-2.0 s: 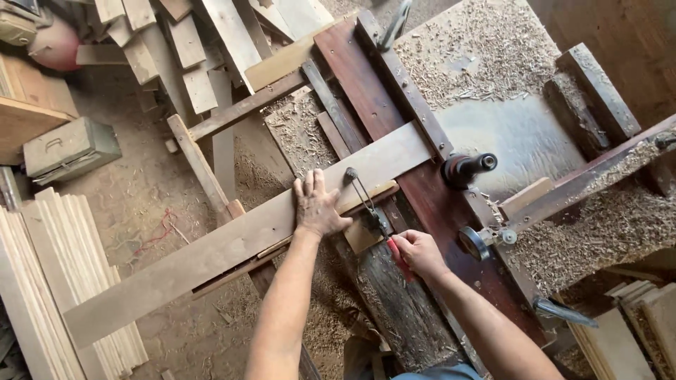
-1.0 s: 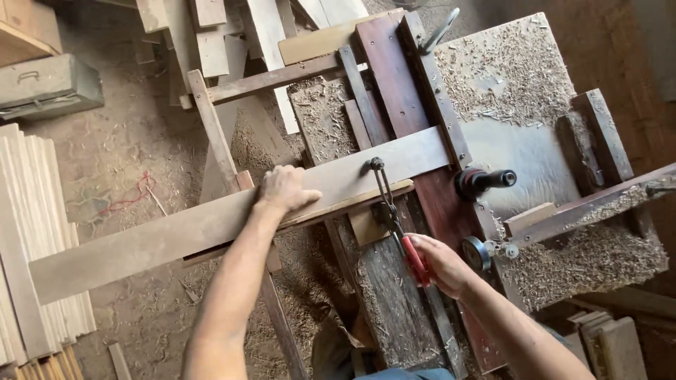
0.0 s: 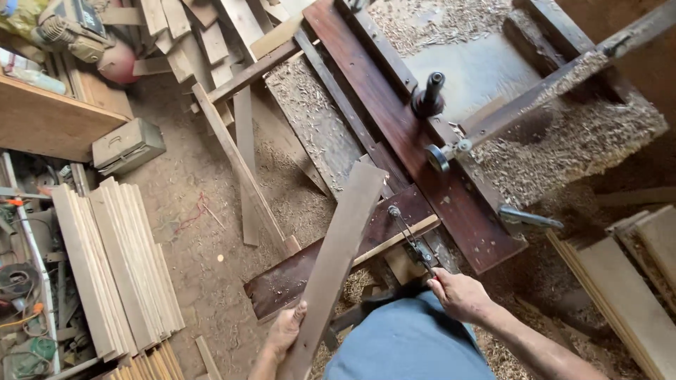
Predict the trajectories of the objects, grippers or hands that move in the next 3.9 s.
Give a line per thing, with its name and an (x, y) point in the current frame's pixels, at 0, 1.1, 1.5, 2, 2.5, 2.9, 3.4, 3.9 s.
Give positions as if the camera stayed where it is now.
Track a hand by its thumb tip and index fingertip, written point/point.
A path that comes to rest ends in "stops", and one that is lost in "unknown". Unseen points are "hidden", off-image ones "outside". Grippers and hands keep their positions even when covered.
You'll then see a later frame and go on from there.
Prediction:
long pale wooden plank: (315, 306) (271, 338) (495, 338) (530, 349) (512, 301) (484, 277) (476, 267) (472, 254)
toggle clamp with red handle: (420, 253) (431, 282) stops
dark wooden sliding jig with pale fence: (338, 253) (338, 273) stops
left hand: (302, 308)/(310, 328) outside outside (533, 367)/outside (474, 232)/(466, 243) (419, 187)/(396, 179) (402, 150)/(375, 163) (404, 134)/(374, 147)
right hand: (429, 283)/(434, 276) outside outside outside (568, 348)/(575, 375) (561, 358)/outside (560, 354)/outside (554, 344)/(566, 373)

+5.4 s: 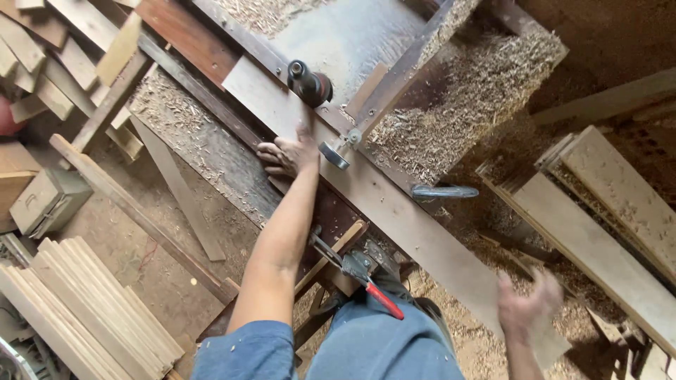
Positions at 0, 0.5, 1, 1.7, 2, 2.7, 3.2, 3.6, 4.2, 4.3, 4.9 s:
long pale wooden plank: (386, 206) (376, 204) (334, 173) (296, 134) (294, 126) (286, 133) (269, 113) (256, 97) (240, 82) (242, 79) (221, 72)
left hand: (299, 118)/(282, 142) (282, 111)/(259, 131) (244, 80)/(227, 104) (195, 35)/(183, 59) (207, 45)/(190, 69) (288, 134)/(276, 152) (279, 121)/(264, 139) (258, 98)/(245, 119) (233, 73)/(223, 92) (230, 71)/(221, 87) (305, 132)/(304, 145)

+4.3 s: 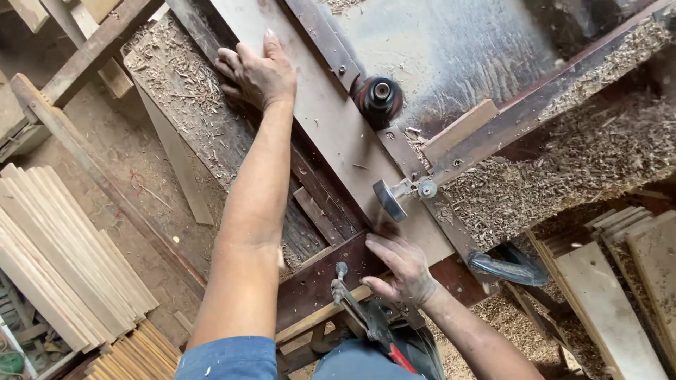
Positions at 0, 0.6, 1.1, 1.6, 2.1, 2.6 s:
long pale wooden plank: (287, 58) (261, 78) (258, 56) (187, 71) (145, 34) (172, 7)
left hand: (267, 34)/(248, 48) (355, 145)/(344, 152) (341, 121)/(332, 128) (332, 102)/(328, 110) (318, 89)/(315, 96) (314, 69)/(308, 80)
right hand: (363, 277)/(370, 240) (361, 275)/(365, 241) (341, 247)/(344, 214) (330, 219)/(330, 182) (326, 221)/(324, 175) (322, 215)/(325, 166)

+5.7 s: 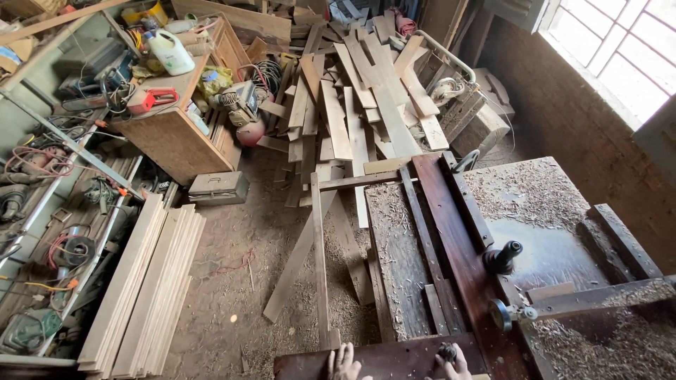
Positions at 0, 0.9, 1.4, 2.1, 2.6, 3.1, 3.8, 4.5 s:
dark wooden sliding jig with pale fence: (380, 364) (386, 333) (389, 318) stops
right hand: (431, 368)/(443, 351) outside outside outside outside outside outside outside

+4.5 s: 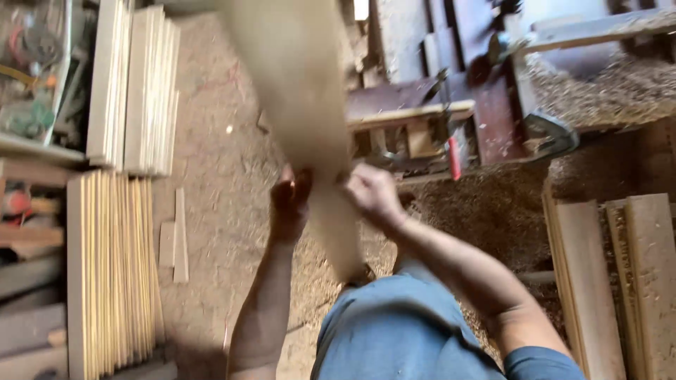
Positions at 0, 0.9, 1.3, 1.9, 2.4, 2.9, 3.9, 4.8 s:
long pale wooden plank: (312, 142) (336, 133) (325, 86) (343, 78) (382, 63) (392, 57) (325, 89) (357, 60)
toggle clamp with red handle: (448, 127) (448, 127) (478, 97) (463, 105) (463, 105) (463, 105) (458, 122) (464, 94)
dark wooden sliding jig with pale fence: (391, 107) (391, 107) (391, 107) (391, 107) (391, 107) (391, 107) (391, 107) (370, 99)
left hand: (308, 176)/(313, 173) (322, 111)/(313, 136) (335, 61)/(317, 81) (398, 64)/(374, 73) (409, 72)/(385, 69) (446, 98)/(455, 56) (440, 107)/(443, 78) (442, 81)/(437, 61)
right hand: (350, 179)/(348, 187) (478, 143)/(504, 133) (473, 132)/(485, 128) (498, 86)/(502, 88) (489, 35)/(494, 26) (498, 29)/(503, 19) (448, 133)/(461, 148) (470, 48)/(486, 17)

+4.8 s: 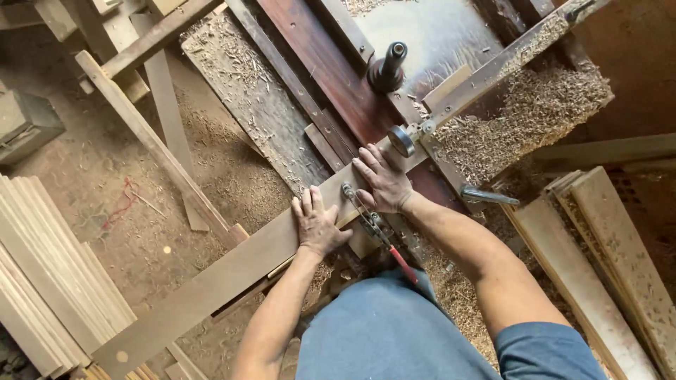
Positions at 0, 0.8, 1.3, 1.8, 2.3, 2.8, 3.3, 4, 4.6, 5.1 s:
long pale wooden plank: (259, 255) (259, 214) (250, 209) (250, 203) (248, 200) (239, 205) (231, 208) (231, 208) (223, 210) (204, 190)
toggle clamp with red handle: (376, 228) (366, 201) (359, 194) (356, 192) (353, 192) (355, 191) (352, 189) (351, 186) (346, 185) (329, 160)
dark wooden sliding jig with pale fence: (290, 262) (280, 244) (272, 239) (263, 236) (261, 233) (267, 234) (263, 235) (263, 233) (261, 231) (241, 208)
left hand: (351, 231)/(334, 212) (339, 202)/(318, 189) (334, 196)/(313, 182) (333, 190)/(312, 174) (329, 190)/(309, 173) (329, 191)/(307, 176) (326, 189)/(306, 175) (325, 189)/(303, 176) (318, 187)/(300, 170) (302, 161)/(286, 147)
right hand: (359, 194)/(356, 158) (341, 160)/(340, 126) (336, 154)/(335, 121) (337, 150)/(335, 117) (335, 149)/(332, 116) (332, 150)/(329, 118) (331, 148)/(327, 116) (328, 146)/(324, 115) (324, 145)/(320, 114) (316, 126)/(315, 119)

